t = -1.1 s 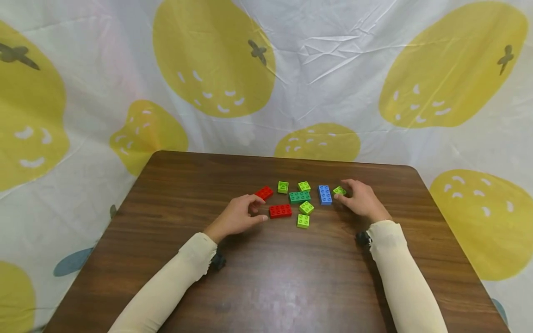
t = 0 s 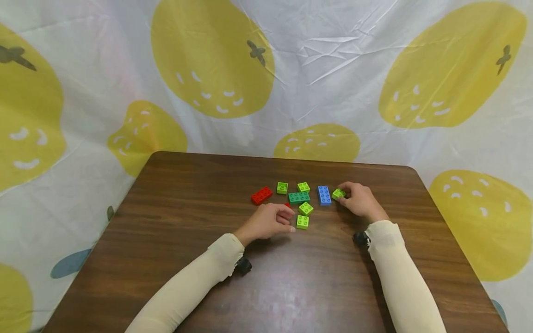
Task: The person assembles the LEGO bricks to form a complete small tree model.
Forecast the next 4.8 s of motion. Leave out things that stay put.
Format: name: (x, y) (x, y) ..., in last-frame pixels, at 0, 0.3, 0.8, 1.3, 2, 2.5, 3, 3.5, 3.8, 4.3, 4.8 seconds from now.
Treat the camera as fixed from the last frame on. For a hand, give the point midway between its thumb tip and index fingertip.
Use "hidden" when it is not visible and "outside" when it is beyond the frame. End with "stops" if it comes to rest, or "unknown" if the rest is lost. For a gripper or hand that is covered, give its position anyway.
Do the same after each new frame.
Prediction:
lime green square brick: (338, 194) (338, 196) (334, 199) (327, 203) (301, 218) (292, 224) stops
lime green square brick: (302, 222) (302, 222) (303, 221) (301, 225) (291, 231) stops
left hand: (297, 220) (301, 220) (304, 220) (300, 223) (291, 229) (288, 229) (288, 227) stops
right hand: (338, 192) (337, 193) (333, 197) (326, 200) (301, 215) (291, 222) (289, 222) (289, 224) (290, 225) (291, 226) (299, 213)

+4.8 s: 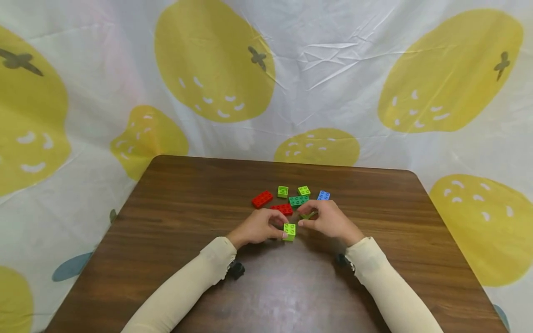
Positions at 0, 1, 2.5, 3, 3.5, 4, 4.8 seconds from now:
lime green square brick: (306, 214) (306, 214) (291, 223) stops
left hand: (290, 227) (290, 227) (289, 227) (289, 227) (289, 227) (283, 217) (270, 195)
right hand: (299, 216) (303, 214) (290, 223) (289, 225) stops

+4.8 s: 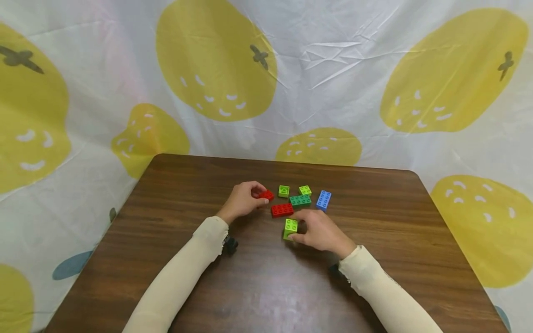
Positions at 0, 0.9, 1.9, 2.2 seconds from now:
red rectangular brick: (265, 196) (264, 196) (269, 204) (272, 210)
left hand: (271, 195) (269, 196) (277, 203) (281, 210)

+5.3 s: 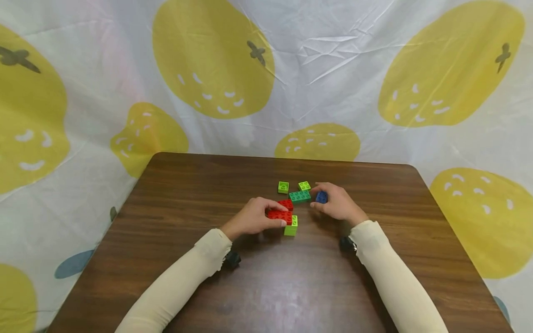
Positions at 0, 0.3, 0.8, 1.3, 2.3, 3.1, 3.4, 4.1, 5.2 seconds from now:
blue rectangular brick: (321, 197) (320, 196) (323, 201) (321, 201) (309, 214) (304, 217) stops
left hand: (289, 215) (289, 214) (288, 215) (289, 215) (289, 214) (289, 215) (289, 214) (288, 214) (282, 197)
right hand: (312, 197) (313, 197) (316, 199) (314, 199) (301, 212) (296, 216) stops

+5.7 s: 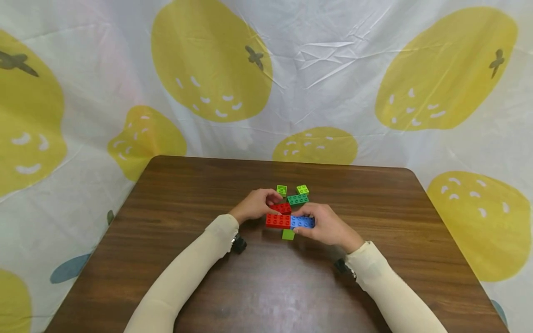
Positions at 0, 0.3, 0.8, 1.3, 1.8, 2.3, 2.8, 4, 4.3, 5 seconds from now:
red rectangular brick: (281, 208) (280, 208) (277, 205) (274, 200) (276, 204) (280, 213) (283, 216) stops
left hand: (284, 204) (283, 206) (281, 204) (278, 200) (280, 204) (284, 211) (288, 215) stops

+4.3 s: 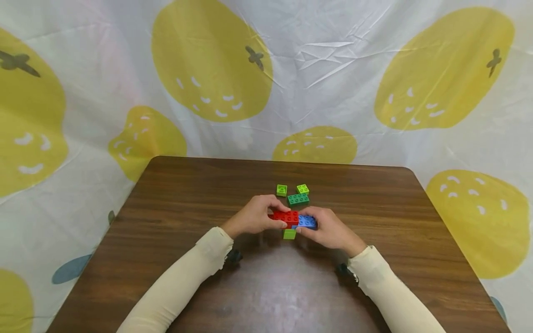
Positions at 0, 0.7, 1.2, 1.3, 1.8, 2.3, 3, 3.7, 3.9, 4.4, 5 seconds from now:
lime green square brick: (302, 189) (302, 189) (302, 189) (302, 189) (302, 189) (302, 188) (305, 191) (303, 194) (303, 196) (303, 209) (302, 216)
right hand: (298, 222) (297, 218) (301, 203) (301, 200) (305, 187) (304, 187) (304, 189) (302, 193) (302, 196) (301, 208) (300, 215)

